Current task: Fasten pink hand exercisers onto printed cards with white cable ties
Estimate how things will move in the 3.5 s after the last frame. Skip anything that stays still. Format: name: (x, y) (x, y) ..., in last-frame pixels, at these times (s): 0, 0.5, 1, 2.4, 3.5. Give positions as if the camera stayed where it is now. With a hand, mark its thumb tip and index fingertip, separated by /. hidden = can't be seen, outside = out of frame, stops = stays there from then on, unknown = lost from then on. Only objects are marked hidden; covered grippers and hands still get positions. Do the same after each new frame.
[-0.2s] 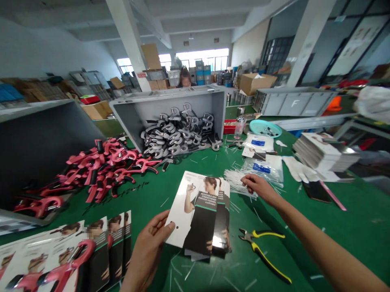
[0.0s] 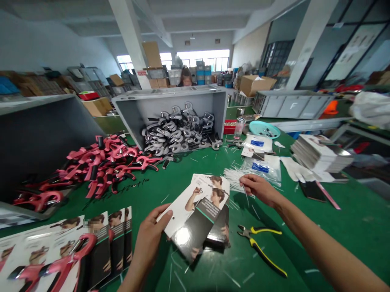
printed backing card: (194, 218) (194, 221) (193, 228) (192, 218) (193, 227)
white cable tie: (246, 191) (206, 170) (190, 192) (179, 191) (174, 208)
left hand: (174, 210)/(174, 205) (167, 215)/(170, 206) (174, 214)/(178, 205) (172, 212)/(168, 210) (174, 218)/(174, 210)
right hand: (241, 178)/(241, 185) (203, 180)/(204, 180) (188, 195)/(185, 195) (174, 194)/(173, 197) (170, 215)/(170, 212)

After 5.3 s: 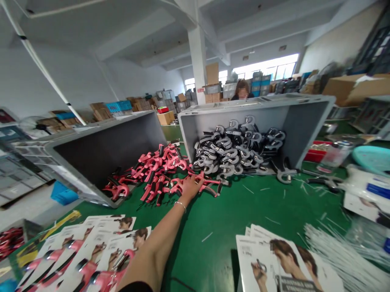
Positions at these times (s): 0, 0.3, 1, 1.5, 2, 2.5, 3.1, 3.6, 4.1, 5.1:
printed backing card: (273, 273) outside outside outside outside outside outside outside outside outside
pink hand exerciser: hidden (210, 213) outside outside outside outside outside outside outside outside
pink hand exerciser: hidden (195, 216) (202, 236) stops
grey hand exerciser: (222, 180) (253, 212) (260, 216) (266, 219) stops

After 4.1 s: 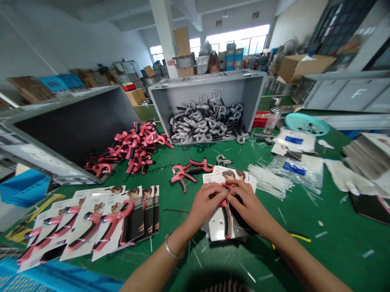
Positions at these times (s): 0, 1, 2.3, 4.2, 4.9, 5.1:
printed backing card: (227, 213) (222, 208) (222, 208) (214, 204) (224, 199) (224, 200)
pink hand exerciser: (230, 206) (222, 202) (224, 203) (216, 203) (225, 198) (226, 198)
yellow-handled cutting pliers: (285, 243) (285, 243) (285, 243) (311, 241) (253, 203) (247, 203)
white cable tie: hidden (217, 229) (219, 224) (206, 217) (214, 212) hidden
left hand: (226, 193)/(228, 195) (212, 222)/(212, 219) (217, 223)/(217, 225) (204, 201)/(206, 200) (213, 195)/(212, 194) (213, 194)/(212, 194)
right hand: (229, 195)/(227, 199) (224, 226)/(224, 223) (223, 224)/(226, 228) (310, 246)/(291, 240) (270, 196)/(242, 183) (262, 195)/(237, 184)

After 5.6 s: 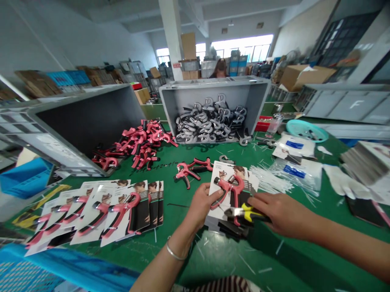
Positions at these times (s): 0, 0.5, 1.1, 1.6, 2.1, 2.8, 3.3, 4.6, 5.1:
printed backing card: (227, 194) (200, 172) (203, 176) (202, 172) (118, 212) (123, 205) stops
printed backing card: (242, 191) (242, 191) (242, 191) (242, 191) (242, 191) (248, 185) (239, 186) hidden (189, 197)
pink hand exerciser: (229, 191) (206, 174) (210, 177) (203, 174) (117, 206) (120, 202) stops
yellow-handled cutting pliers: (247, 213) (238, 215) (238, 217) (242, 234) (281, 234) (276, 235) stops
white cable tie: hidden hidden hidden hidden hidden (269, 181) (273, 190) (212, 184) (205, 191)
left hand: (224, 189)/(218, 185) (204, 186)/(194, 179) (207, 189)/(197, 182) (195, 182)/(186, 175) (117, 191)/(113, 182) (218, 190)/(216, 187) (208, 187)/(206, 185) unknown
right hand: (262, 215)/(249, 207) (235, 223)/(235, 207) (235, 225)/(234, 211) (245, 243)/(239, 229) (274, 234)/(273, 223) (270, 180)/(269, 184) (273, 181)/(273, 186) (208, 186)/(206, 188) (202, 192)/(202, 194)

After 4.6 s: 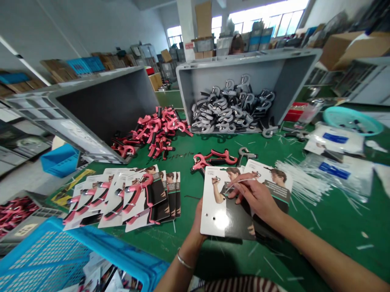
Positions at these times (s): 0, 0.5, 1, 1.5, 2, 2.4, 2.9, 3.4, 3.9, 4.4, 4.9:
printed backing card: hidden (229, 203) (230, 206) (231, 204) (229, 205) (243, 205) (268, 205) (270, 196) (269, 216) (276, 223) (283, 232)
white cable tie: (241, 182) (232, 189) (230, 189) (228, 189) (224, 193) (234, 189) (248, 200) (249, 200) hidden hidden hidden
white cable tie: hidden hidden hidden hidden hidden hidden (292, 188) (335, 173) (287, 187) (251, 182) (263, 186)
right hand: (236, 184)/(232, 185) (229, 190)/(228, 192) (228, 191)/(228, 193) (235, 192)/(226, 195) (228, 199)/(225, 196) (241, 189)/(238, 191) (289, 185)/(291, 187) (331, 166)/(327, 171) (279, 189)/(278, 184) (253, 187)/(252, 190) (260, 189)/(259, 192)

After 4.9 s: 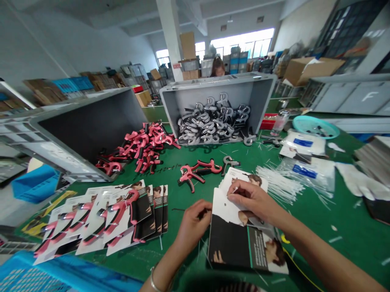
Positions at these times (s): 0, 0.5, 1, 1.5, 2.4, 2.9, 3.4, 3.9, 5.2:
printed backing card: (245, 230) (250, 238) (241, 245) (241, 251) (234, 193) (235, 198) (240, 205) stops
pink hand exerciser: (190, 175) (190, 175) (190, 175) (190, 175) (190, 175) (190, 174) (236, 188) (235, 198) (238, 204)
white cable tie: (232, 191) (230, 194) (225, 207) (225, 211) (209, 201) (220, 211) stops
left hand: (216, 213)/(219, 215) (212, 238)/(223, 233) (218, 223)/(226, 224) (217, 231)/(223, 229) (216, 203)/(215, 204) (195, 180)/(193, 187) (239, 194)/(228, 202) (232, 181)/(235, 180) (238, 191)/(240, 191)
right hand: (230, 195)/(231, 198) (227, 196)/(230, 199) (224, 209)/(224, 211) (224, 212)/(223, 214) (236, 184)/(231, 178) (242, 201)/(239, 201) (245, 185)/(250, 189) (245, 207)/(241, 205) (239, 198)/(237, 202)

